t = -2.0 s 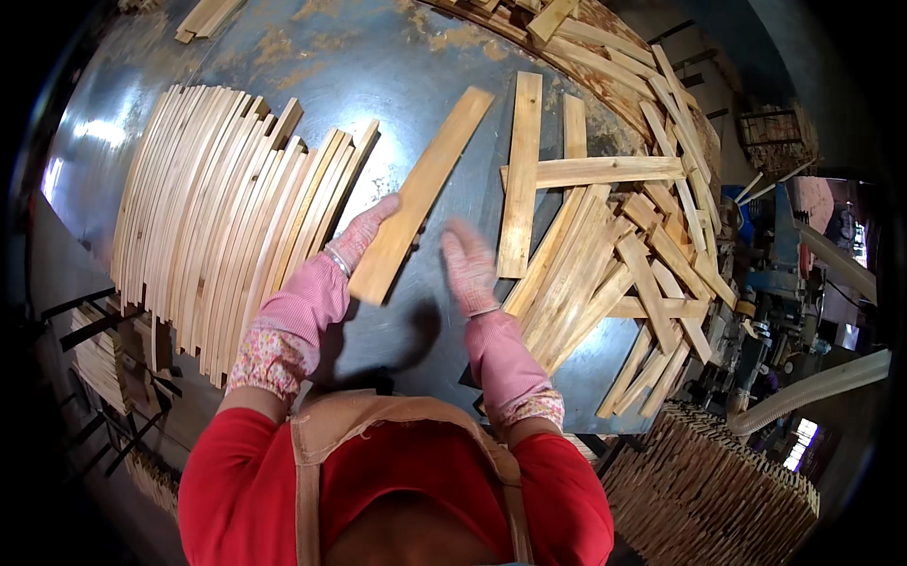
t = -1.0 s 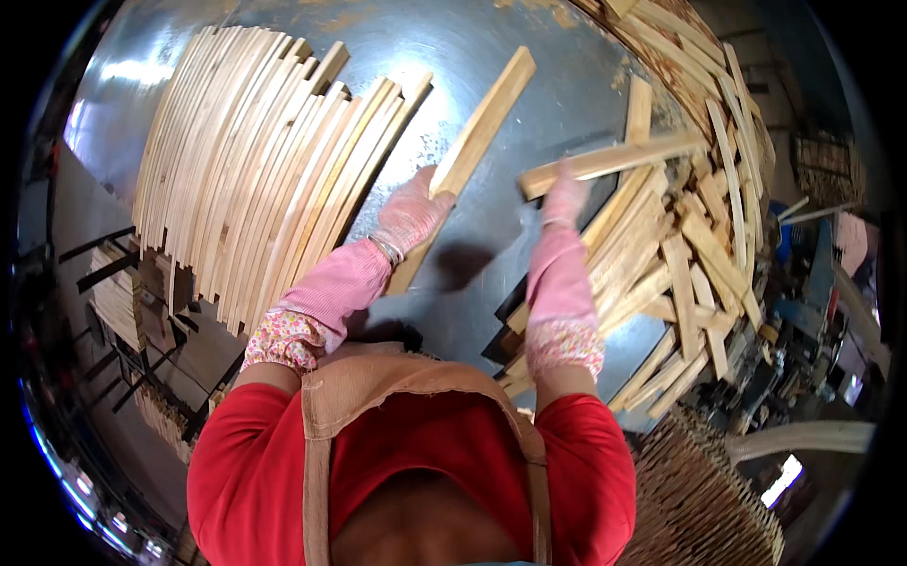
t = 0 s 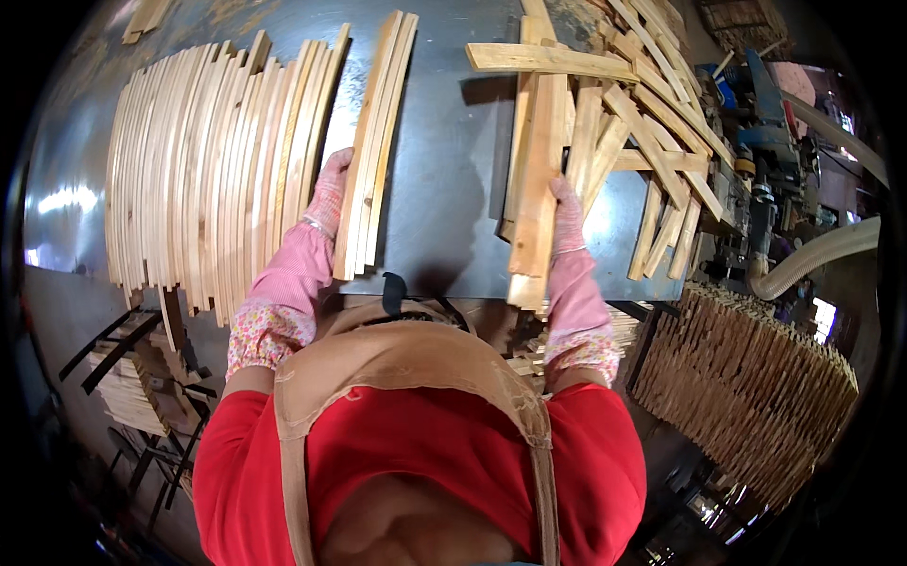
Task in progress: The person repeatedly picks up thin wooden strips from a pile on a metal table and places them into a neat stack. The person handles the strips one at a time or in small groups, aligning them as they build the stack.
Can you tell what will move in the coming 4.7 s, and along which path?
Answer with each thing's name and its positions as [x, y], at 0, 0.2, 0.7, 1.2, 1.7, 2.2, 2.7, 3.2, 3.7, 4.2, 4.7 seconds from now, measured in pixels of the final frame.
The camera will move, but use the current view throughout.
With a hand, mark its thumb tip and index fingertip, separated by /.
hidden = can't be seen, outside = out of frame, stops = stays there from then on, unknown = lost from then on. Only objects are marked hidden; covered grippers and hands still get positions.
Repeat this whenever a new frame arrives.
wide tan wooden strip: [364, 146] [374, 152] [349, 157] [340, 151] [320, 151] [320, 151] [320, 151] hidden hidden hidden hidden
pale wooden strip: [384, 146] [391, 151] [367, 154] [359, 148] [336, 148] [336, 148] [336, 148] hidden hidden hidden hidden
small bunch of wooden strips: [539, 177] [459, 165] [403, 147] [386, 145] [352, 144] [352, 144] [352, 144] hidden hidden hidden hidden
long yellowish wooden strip: [553, 61] [553, 61] [553, 61] [553, 61] [553, 61] [468, 23] [461, 146] [415, 85] [245, 127] [159, 190] [159, 185]
long pale wooden strip: hidden [591, 74] [591, 74] [591, 74] [591, 74] [477, 8] [402, 67] [380, 78] [362, 142] stops
golden wooden strip: hidden hidden hidden hidden hidden hidden [540, 117] [540, 117] [529, 113] [450, 138] [414, 148]
left hand: [352, 148]/[379, 160] [363, 154]/[398, 165] [348, 144]/[382, 144] [343, 147]/[378, 143] [354, 221]/[337, 191] [373, 208]/[353, 173] [373, 127]/[395, 131] [344, 191]/[415, 181] [232, 205]/[220, 198] [200, 209]/[178, 196] [290, 210]/[276, 196]
right hand: [546, 184]/[538, 171] [467, 172]/[450, 165] [417, 118]/[412, 117] [393, 116]/[392, 111] [380, 170]/[376, 138] [474, 43]/[475, 32] [460, 134]/[447, 143] [405, 107]/[371, 121] [487, 140]/[516, 121] [462, 163]/[452, 152] [419, 171]/[408, 157]

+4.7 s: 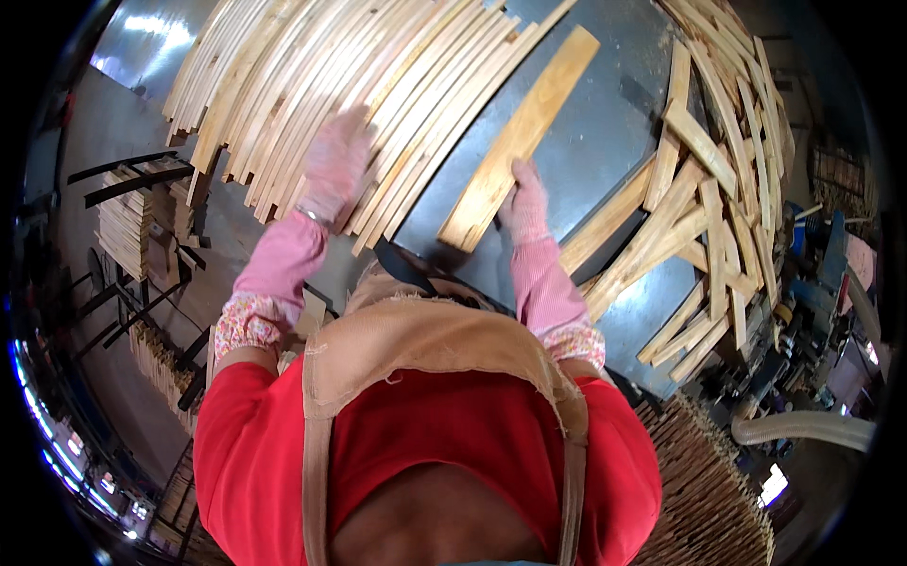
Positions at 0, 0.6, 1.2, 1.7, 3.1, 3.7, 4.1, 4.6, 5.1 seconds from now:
golden wooden strip: [520, 137] [379, 52] [616, 156] [464, 111] [464, 111] [464, 111] [464, 111] [464, 111] hidden
tan wooden strip: [607, 219] [607, 219] [636, 220] [582, 403] hidden hidden hidden hidden hidden
brownish wooden strip: hidden hidden hidden hidden hidden hidden [276, 22] [290, 57] [312, 108]
large bundle of aligned wooden strips: [383, 99] [383, 99] [383, 99] [383, 99] [383, 99] [362, 88] [376, 101] [346, 116] [278, 118]
left hand: [375, 133]/[366, 114] [373, 77]/[372, 73] [569, 186]/[561, 158] [606, 379]/[633, 380] [395, 177]/[372, 133] [374, 157]/[357, 131] [243, 101]/[231, 91] [264, 81]/[266, 49] [280, 12]/outside
right hand: [511, 161]/[506, 143] [379, 154]/[382, 147] [577, 252]/[604, 236] [574, 412]/[574, 397] [475, 24]/[489, 7] outside [468, 11]/[486, 5] [427, 29]/[442, 26] [294, 13]/[307, 2]

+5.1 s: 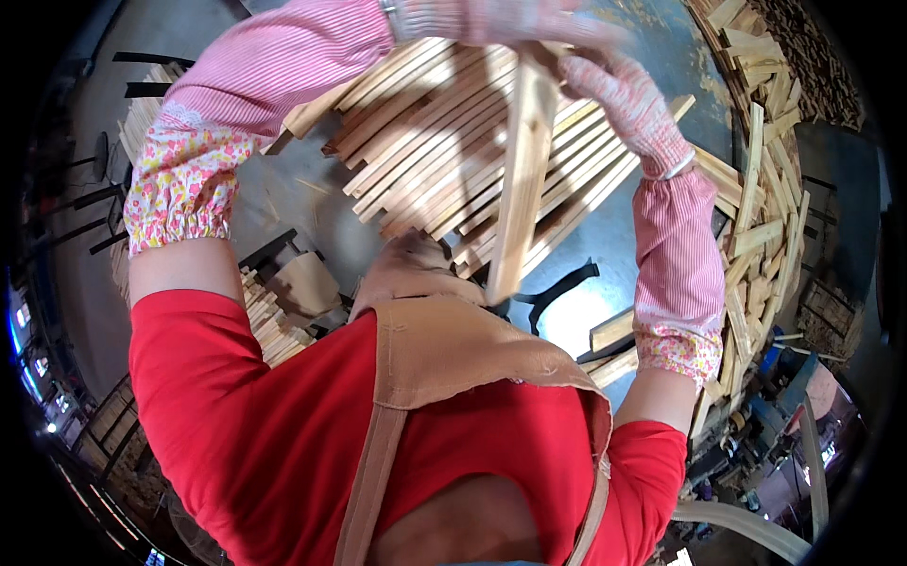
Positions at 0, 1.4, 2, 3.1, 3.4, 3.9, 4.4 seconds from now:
long yellowish wooden strip: [421, 31] [421, 31] [421, 31] [421, 31] [413, 0] outside outside
brownish wooden strip: [524, 170] [656, 197] stops
large bundle of aligned wooden strips: [475, 149] [547, 167] [689, 158] [512, 139] [484, 113] outside outside
left hand: [538, 47]/[611, 37] [489, 128]/[466, 96] [579, 27]/outside [374, 71]/[375, 30] [367, 59]/[368, 11] outside outside
right hand: [562, 69]/[554, 48] [603, 175]/[628, 168] [760, 212]/[778, 191] [549, 224]/[566, 215] [517, 174]/[551, 172] [432, 57]/[477, 63] [419, 41]/[461, 38]

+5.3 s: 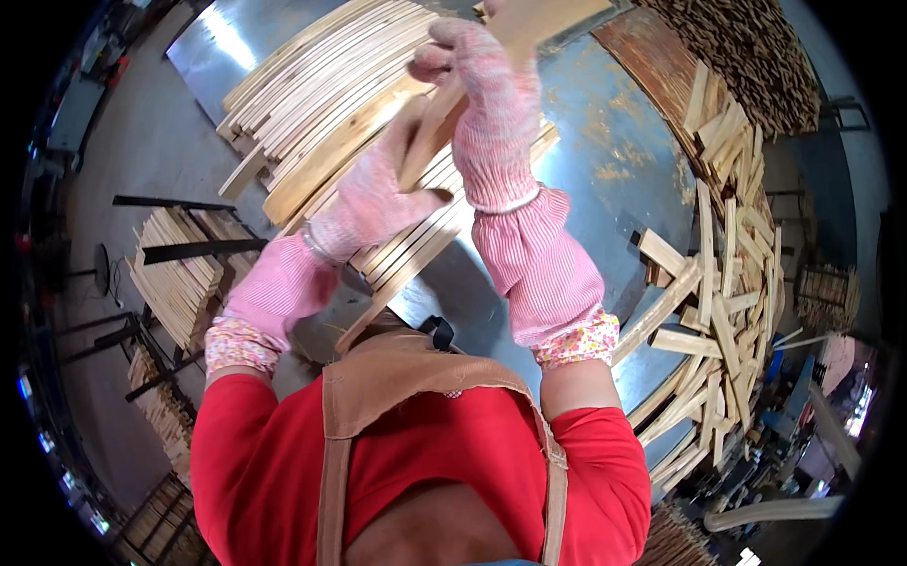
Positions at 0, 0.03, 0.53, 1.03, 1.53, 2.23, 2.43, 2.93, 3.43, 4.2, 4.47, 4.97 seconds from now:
brownish wooden strip: [659, 311] [659, 311] [659, 311] [563, 268] [468, 195] [467, 200] hidden hidden hidden hidden hidden hidden
large bundle of aligned wooden strips: [425, 219] [425, 219] [441, 166] [454, 166] stops
thin brownish wooden strip: [451, 102] [451, 106] [471, 202] [469, 199] hidden hidden hidden hidden hidden hidden hidden hidden
short knotted wooden strip: hidden hidden [689, 243] [689, 243] [670, 222] [534, 238] [495, 213] [476, 218] hidden hidden hidden hidden
pinkish wooden strip: hidden hidden [703, 289] [703, 289] [703, 289] [705, 287] [687, 305] [549, 283] [479, 231] hidden hidden hidden
long tan wooden strip: hidden hidden [699, 320] [699, 320] [699, 320] [699, 320] [699, 320] [623, 398] [611, 341] [482, 203] [482, 203] hidden
light wooden strip: hidden hidden hidden hidden hidden hidden hidden hidden [598, 290] [627, 46] [569, 21] [581, 28]
yellowish wooden strip: hidden hidden hidden hidden hidden [689, 344] [689, 344] [689, 344] [689, 344] [694, 341] [695, 340] [651, 277]
left hand: [416, 184]/[396, 100] [438, 190]/[425, 113] [337, 165]/[339, 112] [546, 307]/[540, 303] [388, 260]/[380, 222] [449, 297]/[449, 277] [415, 279]/[421, 253] [474, 314]/[468, 299] [512, 322]/[510, 296] [584, 83]/[568, 65] [534, 24]/[518, 16] [622, 284]/[609, 270]
right hand: [432, 67]/[451, 33] [450, 55]/[457, 32] [440, 237]/[469, 221] [565, 301]/[568, 290] [627, 208]/[659, 212] [645, 297]/[668, 299] [649, 323]/[658, 315] [613, 374]/[633, 399] [601, 329]/[595, 319] [646, 358]/[669, 368] [644, 369]/[669, 375] [597, 310]/[597, 309]

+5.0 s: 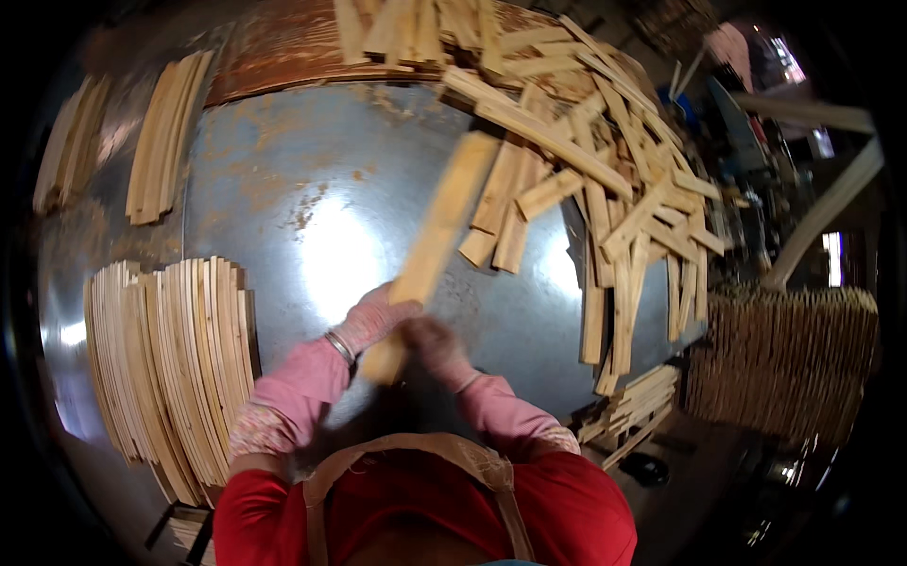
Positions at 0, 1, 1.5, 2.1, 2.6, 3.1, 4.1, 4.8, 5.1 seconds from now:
yellowish wooden strip: [429, 255] [263, 382] hidden hidden hidden hidden hidden hidden hidden
grained tan wooden strip: hidden [432, 325] [263, 367] [259, 380] [259, 380] hidden hidden hidden hidden
broad pale wooden strip: [556, 144] [556, 144] [538, 251] [270, 375] [279, 383] hidden hidden hidden hidden
orange-tan wooden strip: hidden [489, 159] [489, 159] [496, 168] [473, 278] [342, 341] [275, 381] hidden hidden
reddish wooden strip: hidden hidden hidden hidden [547, 284] [537, 268] [292, 375] [286, 381] hidden
pale knotted wooden strip: hidden hidden hidden hidden hidden hidden [460, 331] [353, 349] [296, 355]
long golden wooden strip: hidden hidden hidden hidden [599, 272] [599, 272] [599, 272] [360, 236] [354, 314]
left hand: [406, 299]/[395, 288] [404, 369]/[396, 366] [304, 441]/[287, 439] [290, 444]/[253, 439] [395, 390]/[371, 363] [339, 426]/[322, 417] [313, 466]/[291, 459] [349, 442]/[332, 438] [320, 444]/[296, 436]
right hand: [426, 326]/[430, 319] [456, 347]/[452, 338] [502, 271]/[493, 265] [453, 181]/[497, 163] [481, 341]/[481, 315] [517, 291]/[559, 274] [465, 410]/[466, 385] [460, 243]/[457, 215] [402, 318]/[404, 302]

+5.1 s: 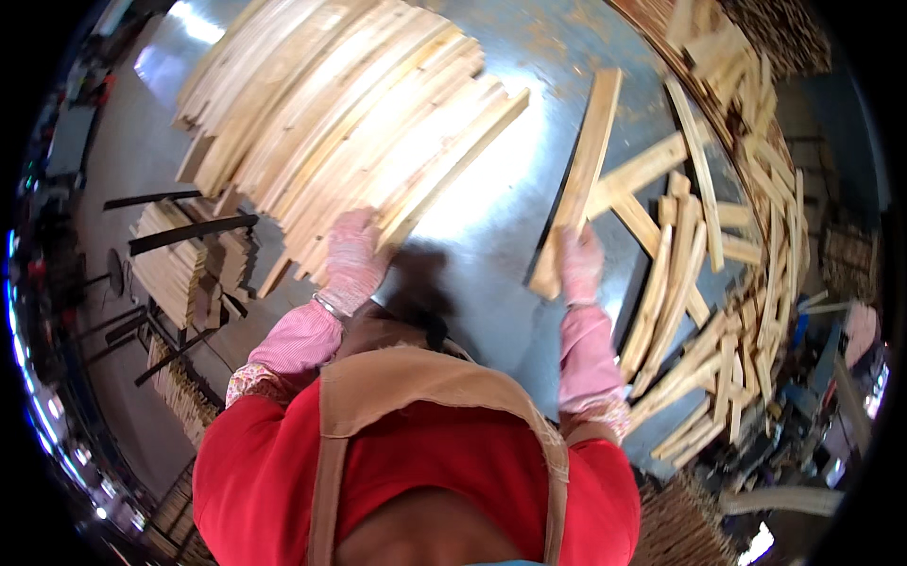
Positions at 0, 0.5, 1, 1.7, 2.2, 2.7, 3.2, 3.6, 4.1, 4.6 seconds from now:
pale knotted wooden strip: [451, 167] [416, 194] hidden hidden hidden hidden hidden hidden hidden hidden
long golden wooden strip: [578, 181] [275, 78] [288, 70] [288, 70] [288, 70] hidden hidden hidden hidden hidden
light knotted wooden strip: [641, 170] [641, 170] [578, 181] [531, 179] [453, 163] hidden hidden hidden hidden hidden
slim pale wooden strip: [700, 170] [700, 170] [700, 170] [677, 141] [467, 178] [463, 206] hidden hidden hidden hidden
pinkish tan wooden strip: hidden hidden [653, 302] [653, 302] [653, 302] [607, 286] [521, 220] [444, 221] hidden hidden
smooth tan wooden strip: hidden hidden hidden hidden [677, 271] [677, 271] [691, 272] [600, 256] [460, 189] [462, 208]
cream wooden strip: hidden hidden [675, 313] [675, 313] [675, 313] [675, 313] [670, 323] [587, 297] [475, 202] [474, 223]
honey-colored wooden strip: hidden hidden [625, 379] [625, 379] [625, 379] [625, 379] [625, 379] [625, 379] [625, 379] [628, 323]
left hand: [392, 249]/[378, 224] [224, 118]/[223, 108] [489, 214]/[492, 191] [459, 249]/[447, 238] [377, 275]/[385, 228] [574, 307]/[565, 288] [464, 289]/[456, 257] [563, 306]/[547, 279] [419, 302]/[418, 263] [558, 342]/[559, 313]
right hand: [564, 227]/[571, 219] [512, 193]/[548, 180] [520, 230]/[537, 213] [669, 162]/[684, 153] [486, 227]/[513, 215] [579, 329]/[577, 313] [654, 321]/[683, 312] [597, 273]/[592, 254] [433, 234]/[465, 217] [602, 316]/[616, 321]

